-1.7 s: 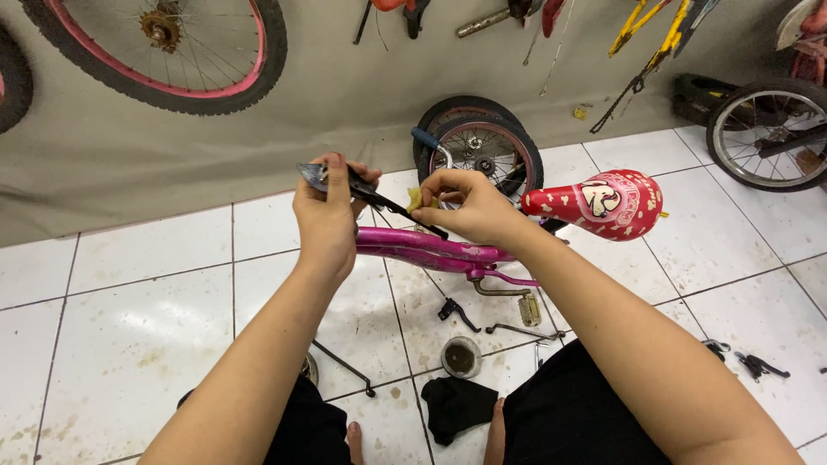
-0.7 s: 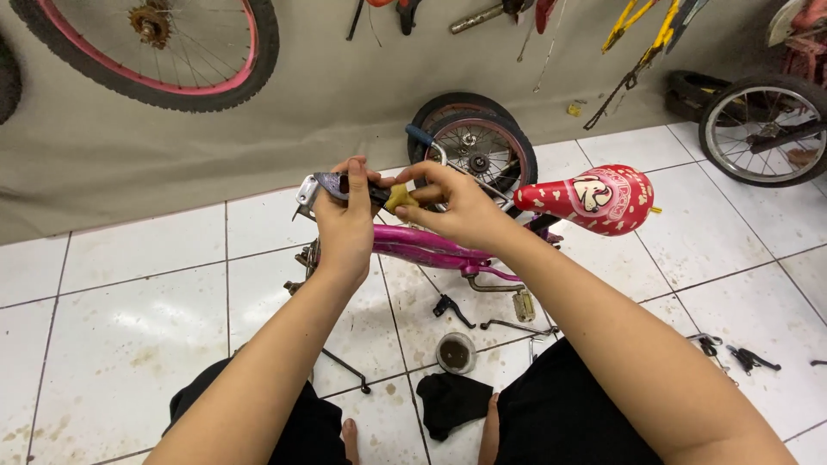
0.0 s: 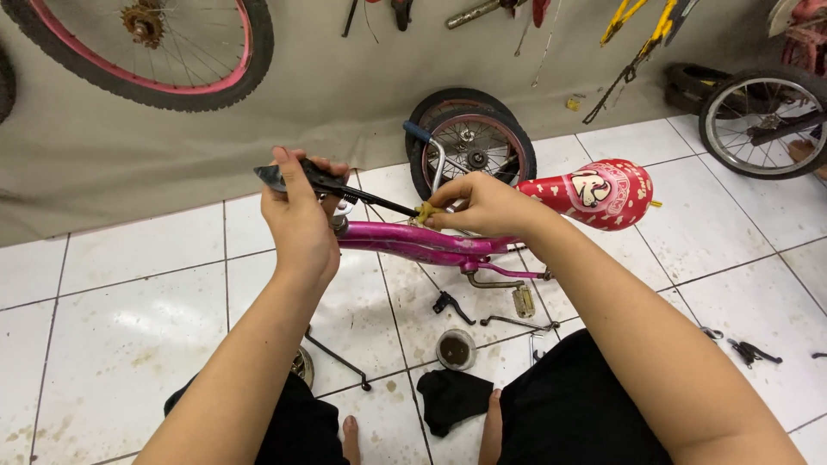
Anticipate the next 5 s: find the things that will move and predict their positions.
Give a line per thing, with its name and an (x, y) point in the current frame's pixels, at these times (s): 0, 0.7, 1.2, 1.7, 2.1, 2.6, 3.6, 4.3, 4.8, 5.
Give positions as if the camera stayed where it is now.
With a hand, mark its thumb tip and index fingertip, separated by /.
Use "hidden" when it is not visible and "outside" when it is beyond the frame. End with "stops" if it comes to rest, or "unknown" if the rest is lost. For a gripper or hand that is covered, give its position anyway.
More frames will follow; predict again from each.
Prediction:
black bicycle kickstand: (344, 191) (350, 188) (343, 177) (366, 215) (370, 206) (390, 191) (400, 190) (411, 201) (411, 201) (418, 206)
small yellow sponge: (425, 213) (439, 204) (422, 171) (396, 230) (401, 217) (403, 210) (422, 172) (411, 183) (448, 162) (443, 157)
left hand: (275, 153)/(302, 157) (236, 151)/(287, 153) (236, 171)/(284, 164) (289, 150)/(341, 157) (284, 150)/(362, 155) (379, 175)/(399, 175) (391, 195)/(401, 173) (402, 208)/(410, 187) (397, 205)/(413, 193) (407, 211)/(421, 197)
right hand: (433, 227)/(426, 212) (444, 202)/(432, 211) (432, 164)/(419, 182) (405, 235)/(403, 253) (395, 221)/(398, 240) (397, 227)/(401, 222) (431, 180)/(423, 167) (426, 199)/(418, 196) (451, 168)/(446, 154) (451, 166)/(435, 144)

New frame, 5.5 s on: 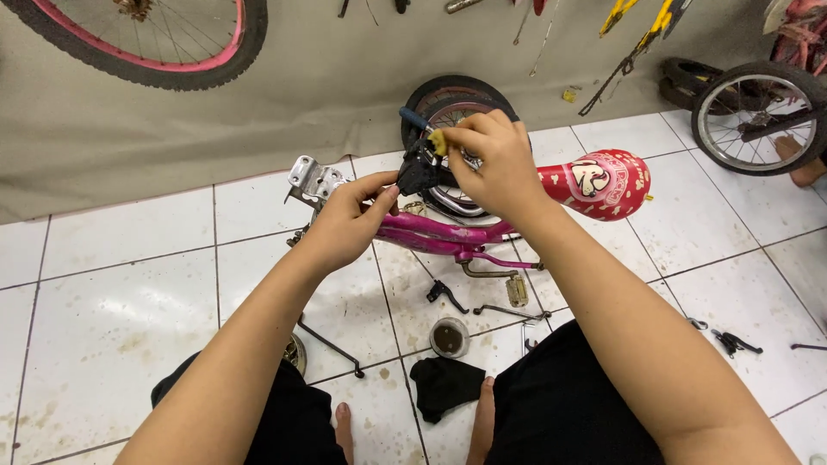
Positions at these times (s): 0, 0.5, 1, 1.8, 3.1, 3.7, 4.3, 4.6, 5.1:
black bicycle kickstand: (404, 189) (396, 184) (378, 165) (393, 175) (399, 180) (397, 182) (390, 178) stops
small yellow sponge: (438, 141) (447, 136) (414, 172) (413, 162) (416, 159) (405, 182) (408, 178) (423, 159) (420, 166)
left hand: (390, 192)/(406, 175) (382, 190)/(398, 174) (366, 173)/(380, 155) (381, 182)/(392, 162) (389, 193)/(398, 172) (390, 196)/(397, 174) (379, 184)/(389, 165) stops
right hand: (453, 148)/(438, 138) (462, 143)/(442, 134) (426, 182)/(412, 167) (415, 177)/(412, 164) (423, 177)/(409, 165) (413, 195)/(401, 185) (412, 194)/(400, 178) (428, 173)/(418, 158) (421, 183)/(413, 167)

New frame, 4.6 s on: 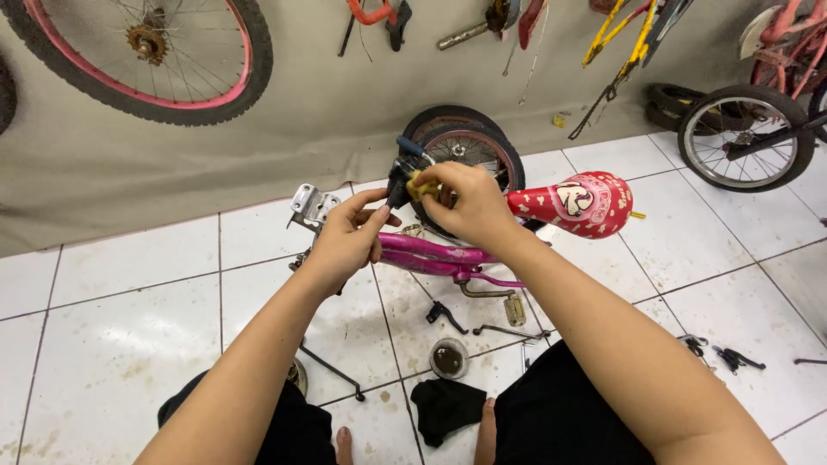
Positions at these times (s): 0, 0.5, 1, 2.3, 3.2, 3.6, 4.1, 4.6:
black bicycle kickstand: (393, 201) (390, 202) (390, 198) (415, 222) (392, 195) (388, 193) (397, 203) (407, 201)
small yellow sponge: (420, 186) (418, 193) (406, 197) (456, 155) (409, 201) (444, 159) (418, 218) (431, 204)
left hand: (381, 209)/(389, 193) (379, 208)/(391, 192) (379, 209)/(392, 193) (398, 230)/(411, 203) (379, 205)/(393, 192) (374, 199)/(380, 180) (381, 203)/(388, 182) (388, 201)/(400, 208)
right hand: (425, 199)/(416, 185) (419, 208)/(411, 194) (413, 211)/(402, 199) (452, 162)/(448, 149) (411, 214)/(408, 198) (441, 168)/(439, 152) (417, 185)/(414, 218) (436, 164)/(432, 202)

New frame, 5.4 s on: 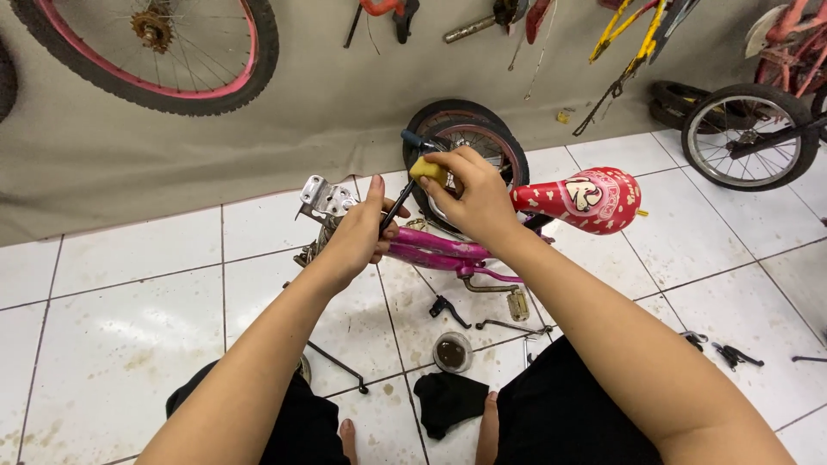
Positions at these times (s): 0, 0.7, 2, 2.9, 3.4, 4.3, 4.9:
black bicycle kickstand: (407, 191) (412, 186) (423, 185) (427, 158) (431, 177) (403, 202) (402, 197)
small yellow sponge: (426, 169) (405, 208) (407, 226) (426, 173) (441, 170) (429, 199) (444, 210)
left hand: (376, 174)/(405, 220) (378, 180)/(400, 224) (397, 188)/(409, 230) (414, 208)/(421, 196) (452, 250)/(423, 192) (363, 157)/(394, 182) (359, 167)/(379, 168)
right hand: (426, 182)/(425, 158) (406, 217)/(397, 200) (396, 229)/(402, 227) (428, 168)/(431, 180) (435, 172)/(427, 184) (438, 178)/(435, 215) (439, 195)/(440, 221)

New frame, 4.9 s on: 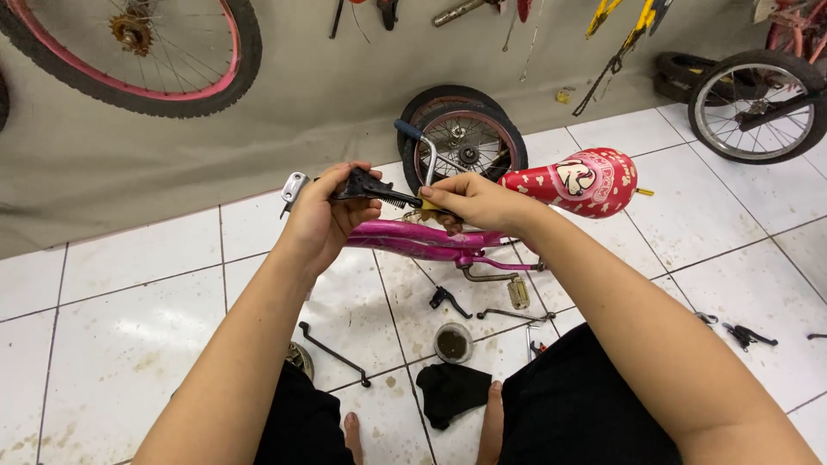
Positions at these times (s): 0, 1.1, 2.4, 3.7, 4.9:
black bicycle kickstand: (388, 195) (369, 185) (360, 186) (349, 182) (341, 184)
small yellow sponge: (432, 205) (427, 166) (403, 164) (360, 181) (423, 174)
left hand: (342, 167)/(363, 166) (341, 167)/(356, 173) (329, 164)/(352, 172) (303, 157)/(338, 167) (281, 151)/(321, 164)
right hand: (426, 191)/(428, 217) (429, 157)/(428, 170) (404, 174)/(397, 157) (371, 183)/(370, 189) (434, 169)/(429, 166)

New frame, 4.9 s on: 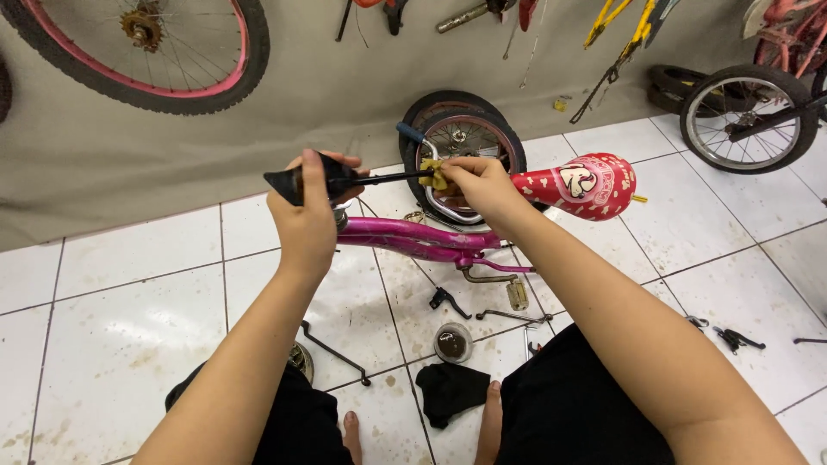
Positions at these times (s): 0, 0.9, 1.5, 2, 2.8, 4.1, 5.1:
black bicycle kickstand: (359, 180) (425, 205) (422, 201) (417, 199) (407, 212) (384, 198) (387, 202)
small yellow sponge: (433, 173) (445, 150) (432, 164) (435, 148) (443, 201) (402, 195) (395, 206)
left hand: (304, 145)/(340, 159) (411, 239)/(432, 229) (419, 237)/(432, 229) (412, 237)/(426, 226) (411, 234)/(386, 171) (374, 178)/(389, 176) (375, 184)/(393, 181)
right hand: (444, 168)/(438, 166) (451, 155)/(452, 146) (440, 160)/(431, 165) (443, 158)/(440, 149) (448, 188)/(432, 204) (413, 208)/(405, 194) (409, 215)/(398, 206)

